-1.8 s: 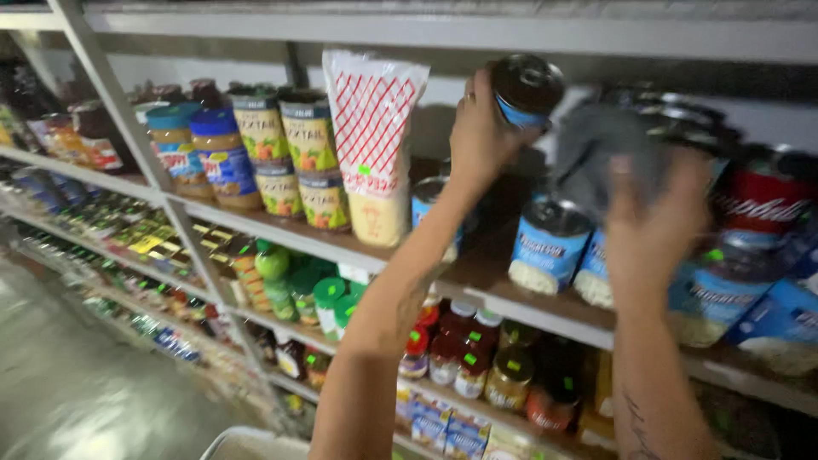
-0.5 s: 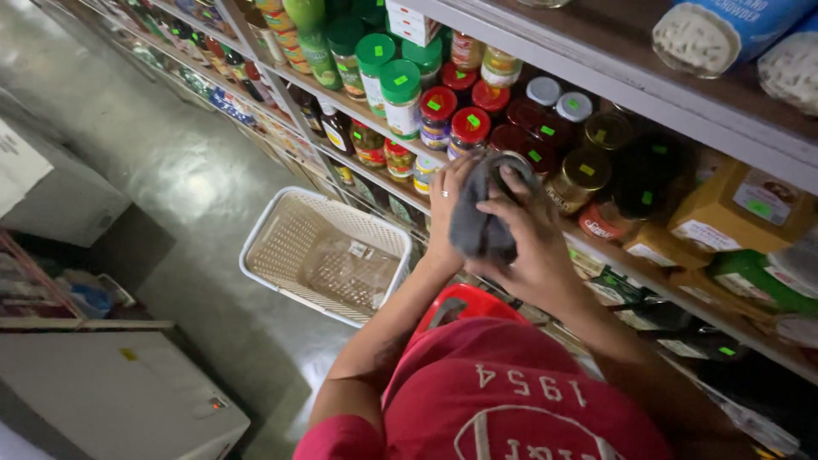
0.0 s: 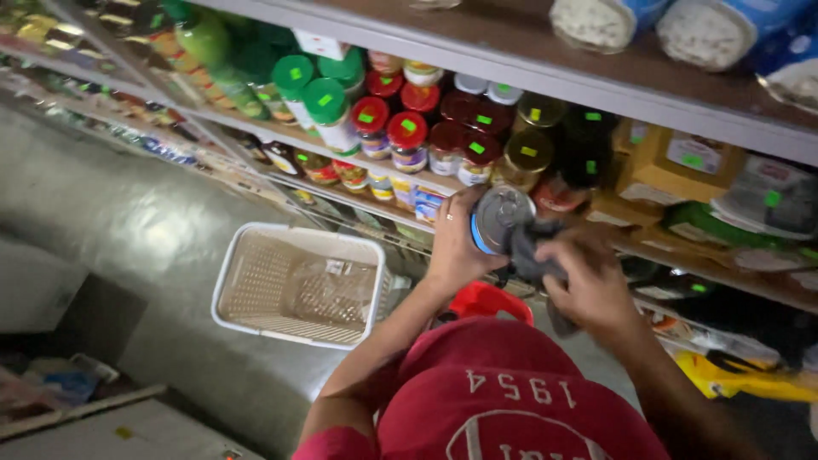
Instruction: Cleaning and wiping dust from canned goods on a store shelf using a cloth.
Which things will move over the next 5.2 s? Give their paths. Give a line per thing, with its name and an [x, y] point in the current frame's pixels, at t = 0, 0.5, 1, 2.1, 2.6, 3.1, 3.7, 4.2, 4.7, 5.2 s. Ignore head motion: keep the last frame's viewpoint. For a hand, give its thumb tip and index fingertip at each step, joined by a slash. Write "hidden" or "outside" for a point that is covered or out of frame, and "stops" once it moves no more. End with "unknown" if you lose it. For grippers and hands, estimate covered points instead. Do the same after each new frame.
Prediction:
gray cleaning cloth: [537, 253] [553, 216] [552, 203] [520, 242] [501, 195] [552, 235] [483, 210] [533, 241] [491, 204] [531, 206]
blue Progresso soup can: [498, 221] [516, 218] [519, 214] [484, 199] [485, 219] [480, 197] [453, 186] [495, 193] [469, 178] [486, 180]
left hand: [505, 261]/[481, 193] [538, 247]/[511, 187] [532, 247]/[520, 180] [504, 243]/[453, 161] [518, 243]/[481, 186] [505, 231]/[465, 175] [471, 184]/[427, 162] [486, 218]/[466, 144] [482, 148]/[467, 149] [473, 155]/[465, 140]
right hand: [543, 273]/[540, 251] [559, 236]/[552, 210] [537, 192]/[550, 141] [483, 247]/[520, 184] [499, 226]/[505, 204] [541, 241]/[535, 220] [493, 208]/[499, 168] [508, 197]/[497, 180] [492, 205]/[505, 155] [529, 201]/[536, 191]

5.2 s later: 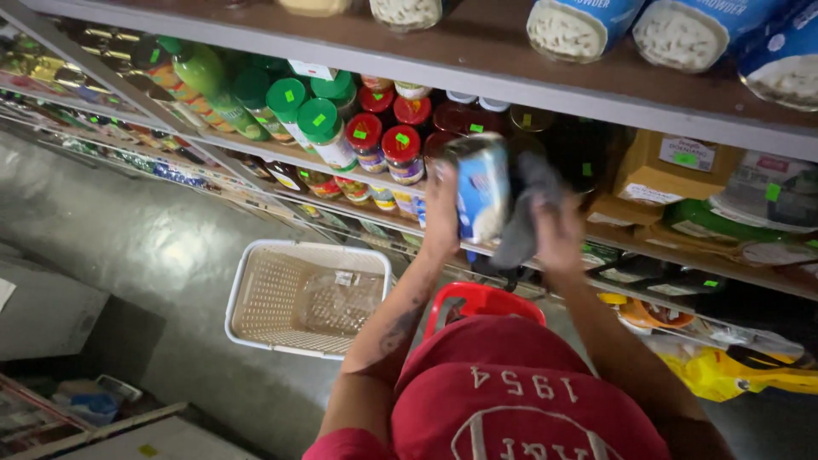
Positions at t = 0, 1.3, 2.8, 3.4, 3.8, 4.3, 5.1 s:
gray cleaning cloth: [528, 211] [524, 235] [555, 223] [557, 270] [562, 198] [585, 256] [610, 307]
blue Progresso soup can: [479, 189] [491, 180] [515, 207] [546, 213] [531, 217] [573, 211] [601, 255]
left hand: [463, 166]/[457, 151] [528, 223]/[466, 152] [523, 214]/[496, 164] [547, 258]/[539, 166] [557, 248]/[541, 164] [553, 226]/[557, 159] [592, 319]/[615, 191]
right hand: [526, 206]/[532, 196] [522, 210]/[551, 170] [569, 185]/[531, 197] [586, 199]/[566, 210] [564, 219]/[571, 185] [623, 224]/[611, 211] [621, 234]/[624, 204]

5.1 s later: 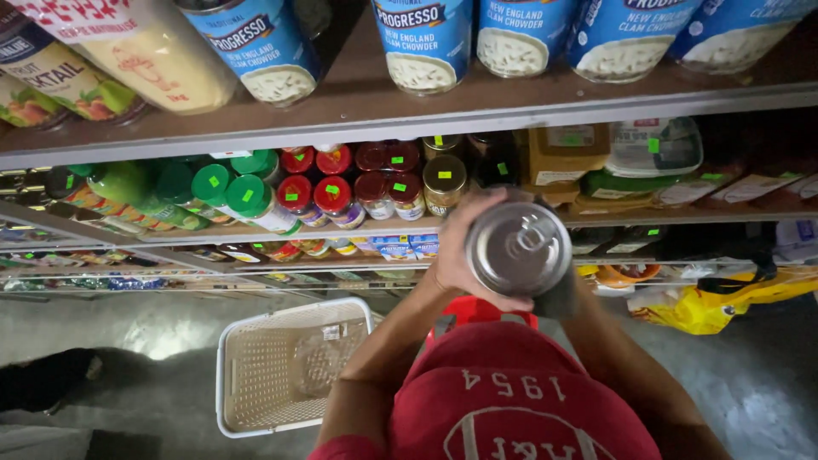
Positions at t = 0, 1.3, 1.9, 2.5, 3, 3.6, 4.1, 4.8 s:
gray cleaning cloth: [559, 291] [526, 252] [508, 227] [534, 227] [566, 206] outside outside outside
blue Progresso soup can: [516, 250] [470, 225] [437, 220] [445, 220] [443, 211] outside outside outside
left hand: [530, 310]/[507, 192] [487, 246]/[405, 154] [429, 237]/[394, 175] [475, 299]/[380, 185] [453, 286]/[368, 164] outside outside outside
right hand: [545, 222]/[541, 194] [516, 226]/[527, 201] [491, 220]/[517, 199] [487, 266]/[544, 195] [520, 248]/[541, 232] outside outside outside

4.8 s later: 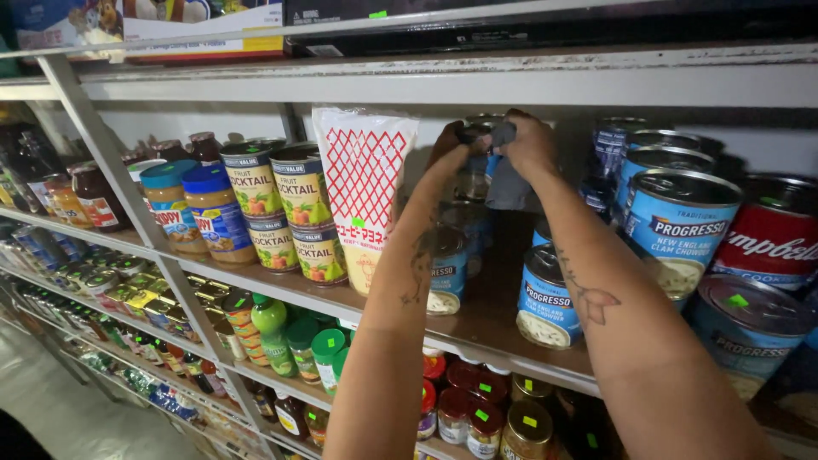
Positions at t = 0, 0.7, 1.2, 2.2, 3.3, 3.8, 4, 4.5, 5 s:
gray cleaning cloth: [506, 172] [535, 211] outside outside outside outside outside outside outside
blue Progresso soup can: [552, 300] [552, 300] [595, 301] outside outside outside outside outside outside
left hand: [494, 142]/[466, 121] [501, 190]/[454, 135] [620, 355]/[549, 291] outside outside outside outside outside/[487, 445] outside
right hand: [498, 146]/[501, 126] [520, 197]/[544, 139] outside outside outside outside outside outside outside

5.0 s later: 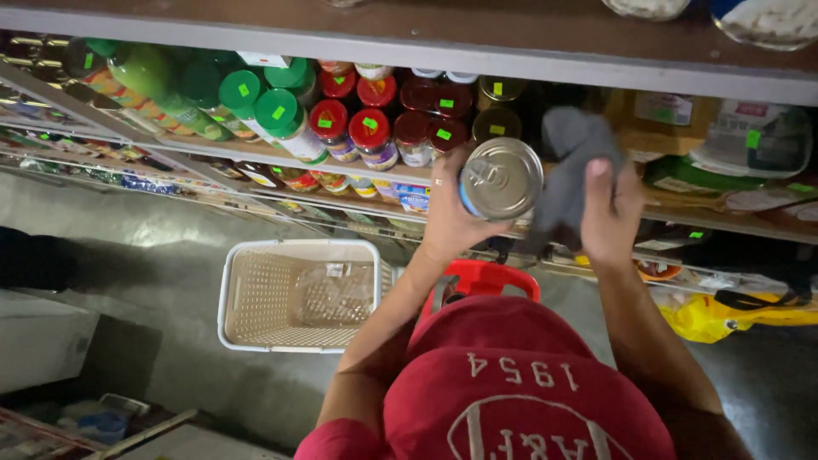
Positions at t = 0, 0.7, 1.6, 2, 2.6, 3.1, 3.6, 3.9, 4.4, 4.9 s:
gray cleaning cloth: [569, 172] [508, 169] [519, 258] [509, 190] [531, 211] [503, 178] [515, 136] [487, 246] [484, 152] [502, 167]
blue Progresso soup can: [498, 180] [472, 195] [491, 182] [472, 176] [495, 173] [492, 206] [470, 174] [451, 159] [472, 190] [470, 186]
left hand: [521, 227]/[472, 155] [467, 167]/[440, 155] [478, 177]/[452, 138] [488, 165]/[461, 141] [519, 174]/[461, 124] [523, 223]/[494, 169] [420, 147]/[455, 136] [474, 167]/[405, 138] [500, 200]/[464, 148] [511, 216]/[469, 148]
right hand: [577, 174]/[576, 161] [504, 183]/[499, 147] [520, 159]/[484, 158] [500, 194]/[516, 152] [535, 167]/[553, 142] [521, 196]/[509, 184] [523, 181]/[508, 179] [501, 229]/[507, 191] [484, 191]/[490, 187] [513, 211]/[508, 190]

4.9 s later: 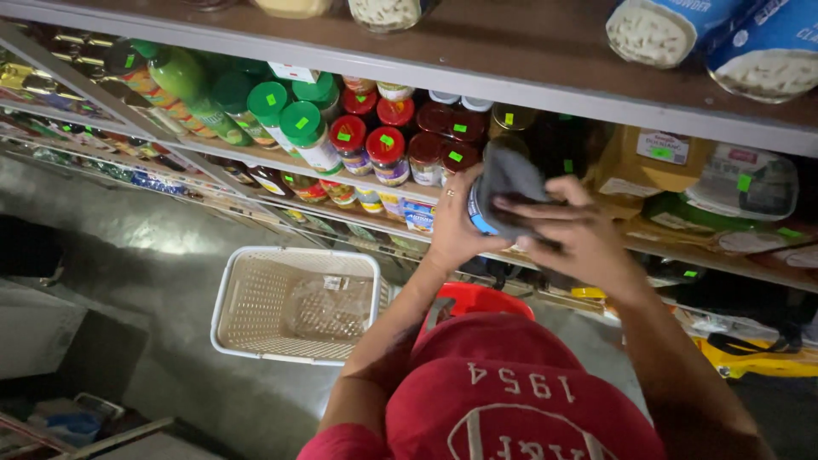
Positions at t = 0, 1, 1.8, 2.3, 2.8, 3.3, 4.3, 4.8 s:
gray cleaning cloth: [515, 192] [507, 147] [529, 168] [500, 180] [591, 168] outside outside outside
blue Progresso soup can: [483, 207] [490, 216] [490, 203] [455, 181] [528, 160] outside outside outside
left hand: [520, 240]/[486, 171] [483, 173]/[466, 155] [524, 241]/[477, 165] [469, 181]/[433, 161] [528, 254]/[497, 78] outside outside outside
right hand: [523, 234]/[519, 214] [506, 197]/[489, 156] [530, 218]/[539, 187] [484, 219]/[475, 189] [511, 214]/[588, 144] outside outside outside

